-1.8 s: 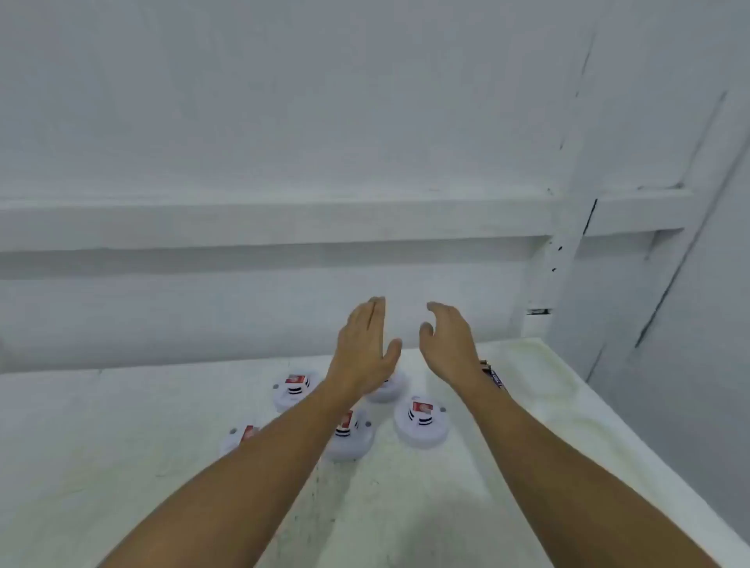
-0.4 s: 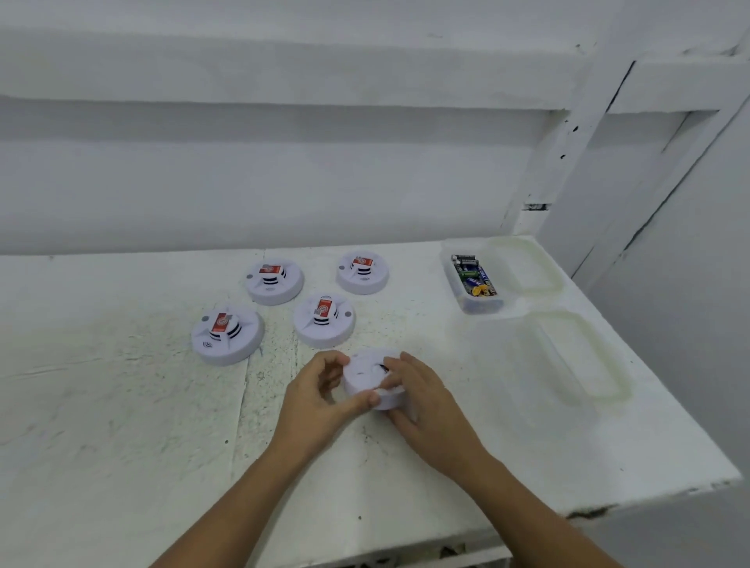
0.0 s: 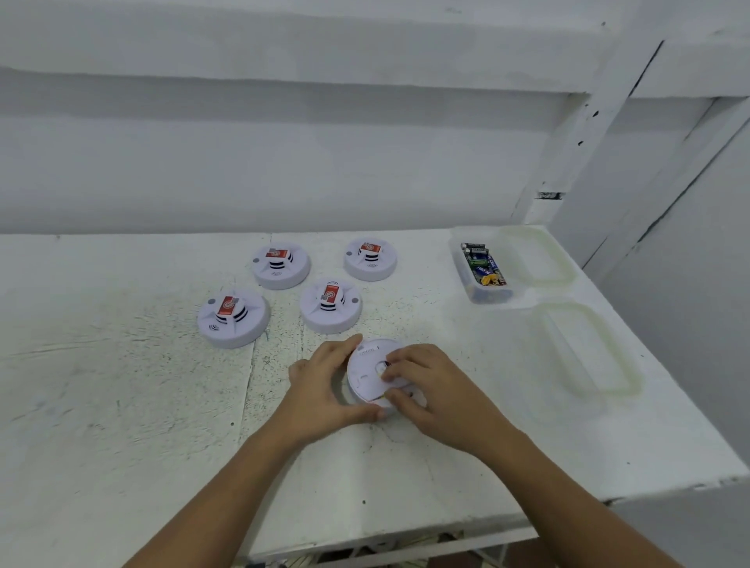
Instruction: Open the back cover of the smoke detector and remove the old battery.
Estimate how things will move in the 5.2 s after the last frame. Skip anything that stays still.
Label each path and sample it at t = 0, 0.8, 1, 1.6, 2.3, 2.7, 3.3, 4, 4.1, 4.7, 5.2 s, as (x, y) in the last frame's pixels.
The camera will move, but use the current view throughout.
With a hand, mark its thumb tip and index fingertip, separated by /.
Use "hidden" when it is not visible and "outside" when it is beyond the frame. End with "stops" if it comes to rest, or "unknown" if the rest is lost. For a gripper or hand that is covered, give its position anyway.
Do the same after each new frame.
white detector back cover plate: (377, 369) (371, 367) (372, 369) (411, 318) (419, 324) stops
black and silver AA battery: hidden hidden hidden (399, 363) (399, 363) (398, 366) (495, 303) (493, 357) stops
left hand: (394, 415)/(368, 334) (396, 420)/(377, 349) (396, 421)/(375, 348) (393, 419)/(372, 338) (398, 420)/(385, 339) (401, 406)/(383, 341) (400, 408)/(384, 344) (400, 410)/(382, 346) (400, 409)/(381, 345) (399, 410)/(383, 344) (395, 408)/(376, 344)
right hand: (392, 387)/(385, 376) (390, 384)/(388, 375) (390, 388)/(390, 374) (423, 317)/(423, 308) (394, 347)/(392, 347) (393, 344)/(394, 345) (496, 299)/(499, 288) (515, 345)/(508, 339) (520, 332)/(516, 331) (401, 370)/(393, 369) (409, 376)/(406, 372)

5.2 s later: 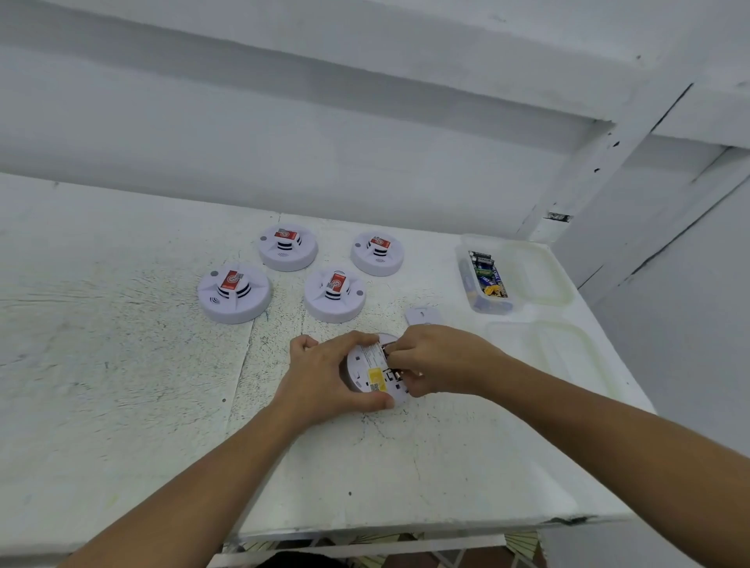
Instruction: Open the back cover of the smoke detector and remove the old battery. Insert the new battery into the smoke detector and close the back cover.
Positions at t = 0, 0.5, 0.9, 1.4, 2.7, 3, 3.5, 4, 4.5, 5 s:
white round smoke detector: (379, 369) (379, 369) (383, 370) (385, 369) (390, 355) (389, 355) (390, 356) (387, 356) stops
black and silver AA battery: (390, 362) (396, 366) (452, 328) (508, 364) (501, 361) stops
blue and yellow AA battery: hidden hidden hidden hidden hidden hidden (480, 257) (402, 340) (397, 351) (395, 349)
left hand: (394, 404)/(380, 339) (394, 406)/(379, 337) (395, 405)/(377, 338) (396, 404)/(378, 339) (403, 392)/(384, 327) (402, 391)/(383, 326) (404, 390)/(384, 325) (403, 392)/(385, 328) (404, 390)/(386, 328) (406, 387)/(385, 330)
right hand: (408, 375)/(405, 370) (417, 376)/(396, 373) (453, 318)/(442, 318) (507, 356)/(515, 365) (499, 288)/(504, 287) (494, 288)/(499, 284) (489, 252)/(495, 246) (407, 341)/(406, 336) (410, 361)/(402, 351) (406, 361)/(399, 350)

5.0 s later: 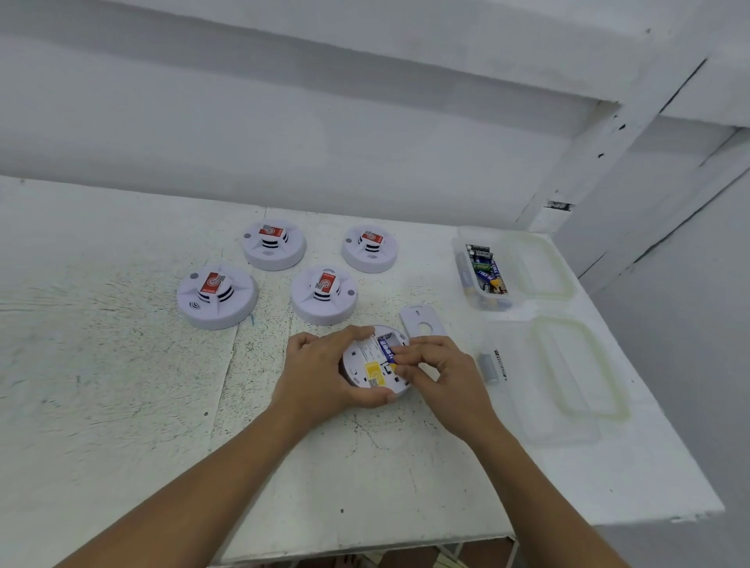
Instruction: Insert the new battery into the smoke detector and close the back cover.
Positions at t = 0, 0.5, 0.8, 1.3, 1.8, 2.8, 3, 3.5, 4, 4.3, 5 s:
blue and yellow AA battery: hidden hidden hidden hidden (493, 273) (399, 345) (398, 348) stops
right hand: (400, 366)/(392, 355) (402, 366)/(390, 362) (412, 313)/(405, 319) (495, 279)/(500, 271) (499, 265)/(500, 262) (390, 333)/(393, 328) (389, 335)/(392, 331) (389, 338)/(395, 334) (387, 332)/(390, 337) (385, 336)/(387, 332) (425, 312)/(418, 308)

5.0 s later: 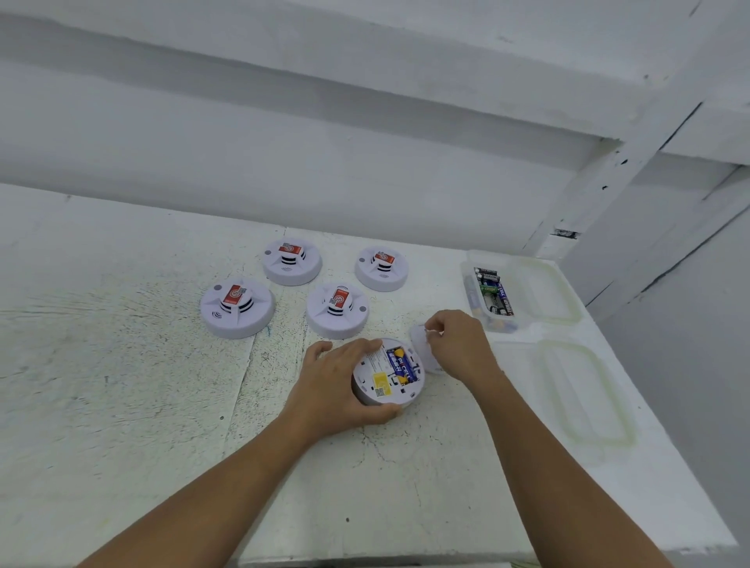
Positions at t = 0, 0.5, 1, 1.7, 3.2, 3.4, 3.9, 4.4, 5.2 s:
white round smoke detector: (388, 374) (384, 377) (384, 378) (383, 378) (380, 376) (383, 377) (394, 356) (384, 354) (389, 360)
white detector back cover plate: (423, 344) (425, 339) (419, 329) (383, 372) (378, 371) (382, 371) hidden hidden hidden
left hand: (403, 408)/(381, 344) (397, 416)/(380, 345) (398, 417)/(378, 342) (389, 427)/(376, 341) (383, 423)/(374, 344) (383, 421)/(375, 344) (383, 362)/(386, 341) (357, 350)/(363, 339) (359, 356)/(367, 352)
right hand: (433, 330)/(427, 326) (421, 350)/(435, 358) (422, 337)/(421, 336) (399, 380)/(392, 373) (382, 385)/(363, 361) (387, 391)/(373, 364) (406, 375)/(413, 346) (407, 352)/(399, 335) (412, 357)/(403, 341)

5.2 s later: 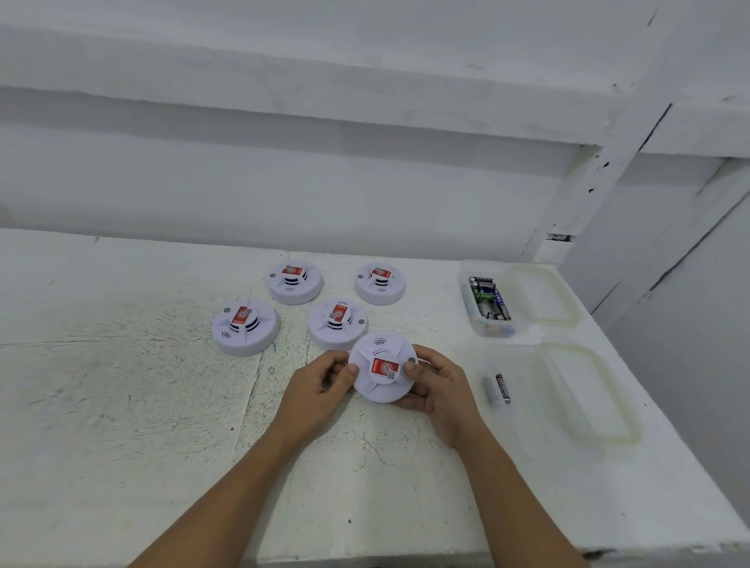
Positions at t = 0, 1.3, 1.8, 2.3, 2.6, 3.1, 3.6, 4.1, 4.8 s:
white round smoke detector: (383, 367) (382, 367) (381, 367) (382, 367) (381, 367) (382, 367) (381, 367) (391, 359) (421, 318)
left hand: (354, 364)/(362, 361) (354, 367)/(359, 367) (354, 368)/(360, 366) (354, 368)/(359, 365) (354, 368)/(359, 366) (354, 369)/(359, 367) (355, 371)/(359, 365) (369, 364)/(363, 343) (399, 325)/(404, 316)
right hand: (404, 362)/(397, 349) (403, 369)/(397, 348) (404, 369)/(397, 349) (404, 371)/(396, 350) (403, 370)/(397, 350) (404, 370)/(397, 349) (403, 372)/(396, 350) (413, 362)/(424, 346) (436, 333)/(449, 306)

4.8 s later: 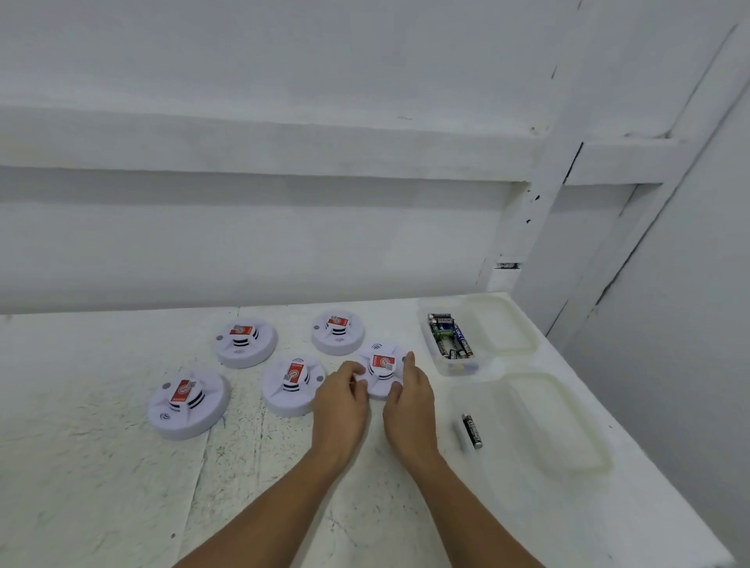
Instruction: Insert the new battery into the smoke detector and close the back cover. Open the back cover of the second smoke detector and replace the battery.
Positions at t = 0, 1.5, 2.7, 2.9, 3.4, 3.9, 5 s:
white round smoke detector: (293, 384) (294, 398) (296, 463) (296, 463) (296, 463) (299, 462) (308, 458)
white detector back cover plate: hidden hidden (297, 456) (298, 456) (298, 456) (302, 455) (377, 430)
left hand: (359, 378)/(365, 367) (269, 393)/(254, 367) (314, 521)/(292, 411) (310, 511)/(296, 414) (305, 510)/(296, 411) (305, 512)/(296, 411) (323, 510)/(301, 416)
right hand: (400, 381)/(409, 350) (325, 382)/(327, 388) (300, 470)/(302, 451) (305, 464)/(304, 455) (312, 464)/(300, 454) (344, 452)/(298, 452) (375, 434)/(372, 402)

